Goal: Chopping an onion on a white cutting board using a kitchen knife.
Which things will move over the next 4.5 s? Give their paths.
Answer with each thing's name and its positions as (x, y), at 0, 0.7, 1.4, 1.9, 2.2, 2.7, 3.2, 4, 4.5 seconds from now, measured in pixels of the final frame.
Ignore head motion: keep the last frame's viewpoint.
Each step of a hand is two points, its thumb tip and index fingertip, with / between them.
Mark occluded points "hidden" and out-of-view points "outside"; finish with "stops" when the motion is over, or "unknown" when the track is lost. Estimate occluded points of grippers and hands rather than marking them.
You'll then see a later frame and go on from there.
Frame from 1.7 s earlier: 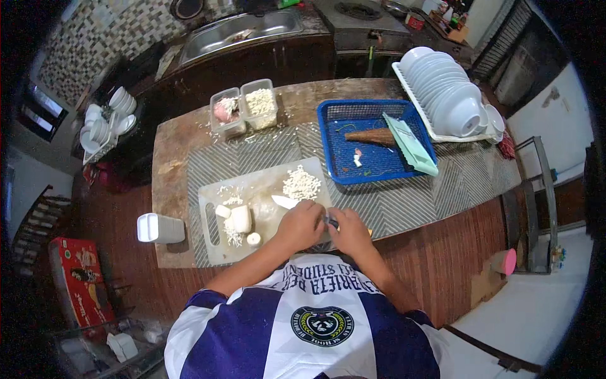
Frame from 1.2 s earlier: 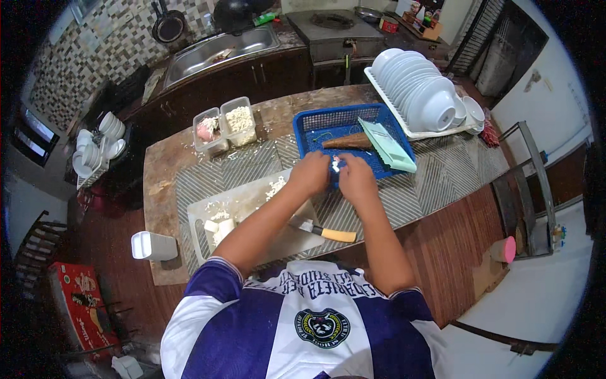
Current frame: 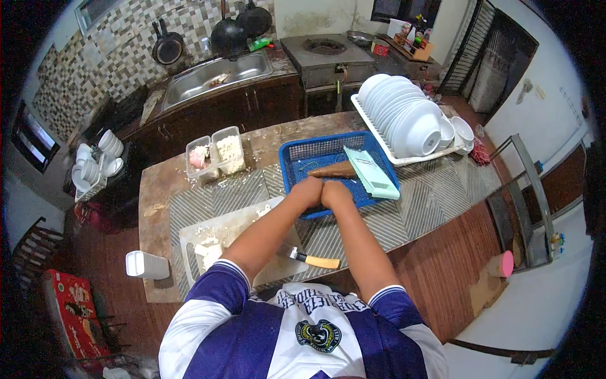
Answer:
kitchen knife with yellow handle: (295, 255) (295, 255) (295, 255) (291, 249) (301, 252) (289, 256) (275, 254) stops
small white onion piece: hidden (294, 196) (258, 253) (256, 252) (258, 252) stops
left hand: (321, 193)/(318, 190) (281, 207)/(279, 198) (253, 262)/(251, 258) (259, 260)/(251, 255) (261, 257)/(253, 253) (260, 253)/(255, 248) (260, 252)/(254, 250) (259, 252)/(257, 253) (261, 254)/(259, 253)
right hand: (325, 192)/(325, 191) (293, 202)/(295, 195) (260, 258)/(262, 251) (283, 261)/(284, 250) (304, 266)/(303, 249) (289, 266)/(282, 249) (284, 270)/(269, 252) (287, 270)/(269, 251) (288, 272)/(271, 248)

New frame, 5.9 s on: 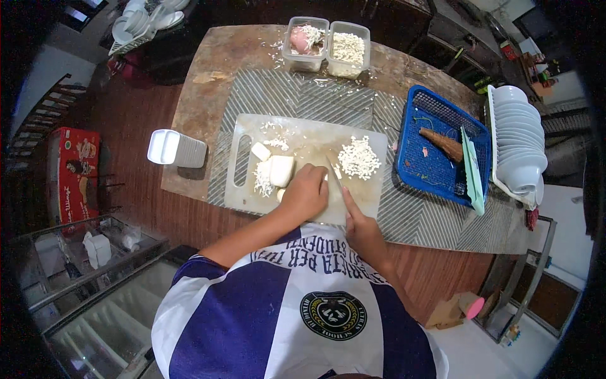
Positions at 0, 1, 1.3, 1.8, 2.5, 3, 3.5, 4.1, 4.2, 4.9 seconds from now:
kitchen knife with yellow handle: (344, 191) (346, 196) (342, 199) (342, 200) (340, 199) (349, 199) (356, 198) (354, 196) (353, 196) (344, 200)
small white onion piece: (326, 177) (326, 182) (327, 180) (330, 181) (330, 179) (329, 179) (337, 174) (335, 165) (335, 166) (327, 178)
left hand: (324, 184)/(323, 176) (322, 189)/(320, 182) (325, 187)/(322, 177) (326, 187)/(324, 182) (326, 187)/(324, 186) (325, 184)/(322, 179) (333, 182)/(336, 171) (330, 179)/(328, 171) (327, 178)/(326, 168) (316, 179)/(317, 170)
right hand: (348, 219)/(346, 189) (350, 222)/(349, 193) (349, 227)/(345, 198) (350, 232)/(345, 201) (348, 230)/(343, 197) (357, 226)/(351, 199) (360, 219)/(358, 191) (356, 216)/(356, 185) (355, 215)/(355, 185) (353, 222)/(346, 196)

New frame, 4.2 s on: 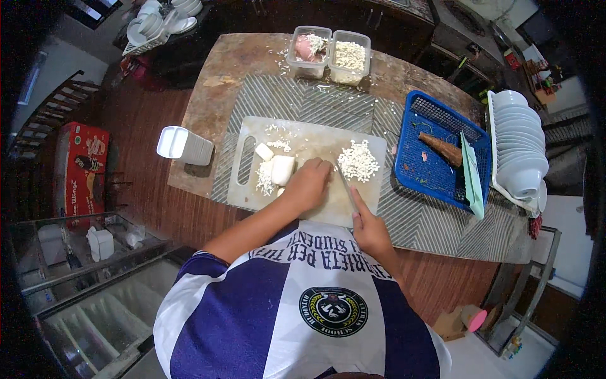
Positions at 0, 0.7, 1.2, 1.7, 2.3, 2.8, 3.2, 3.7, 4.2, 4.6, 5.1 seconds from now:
kitchen knife with yellow handle: (352, 198) (344, 203) (350, 197) (342, 196) (340, 196) (340, 196) (349, 198) stops
small white onion piece: (335, 169) (327, 180) (333, 174) (327, 177) stops
right hand: (354, 218)/(354, 187) (352, 225)/(345, 199) (355, 218)/(352, 190) (350, 220)/(345, 191) (350, 223)/(344, 194) (350, 222)/(343, 197) (356, 221)/(354, 194) stops

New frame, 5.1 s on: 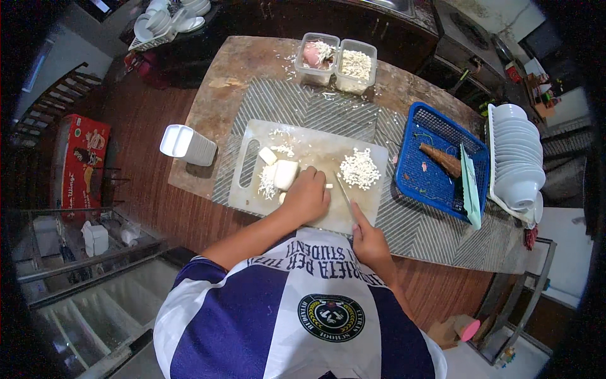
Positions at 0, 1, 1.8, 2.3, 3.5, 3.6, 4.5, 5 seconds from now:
left hand: (323, 192)/(321, 183) (324, 186)/(325, 179) (323, 188)/(326, 180) (327, 182)/(325, 177) stops

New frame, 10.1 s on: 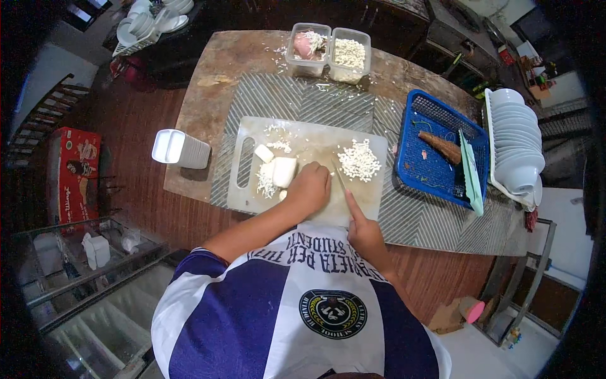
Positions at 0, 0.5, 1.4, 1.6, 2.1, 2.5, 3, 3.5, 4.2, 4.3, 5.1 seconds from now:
left hand: (329, 178)/(324, 178) (329, 179)/(324, 179) (329, 178)/(325, 179) (329, 178)/(325, 178) (326, 177)/(323, 177) (326, 179)/(324, 179) (319, 178)/(322, 171) (319, 189)/(319, 185) (324, 178)/(324, 171) (322, 178)/(323, 170) (329, 181)/(322, 176)

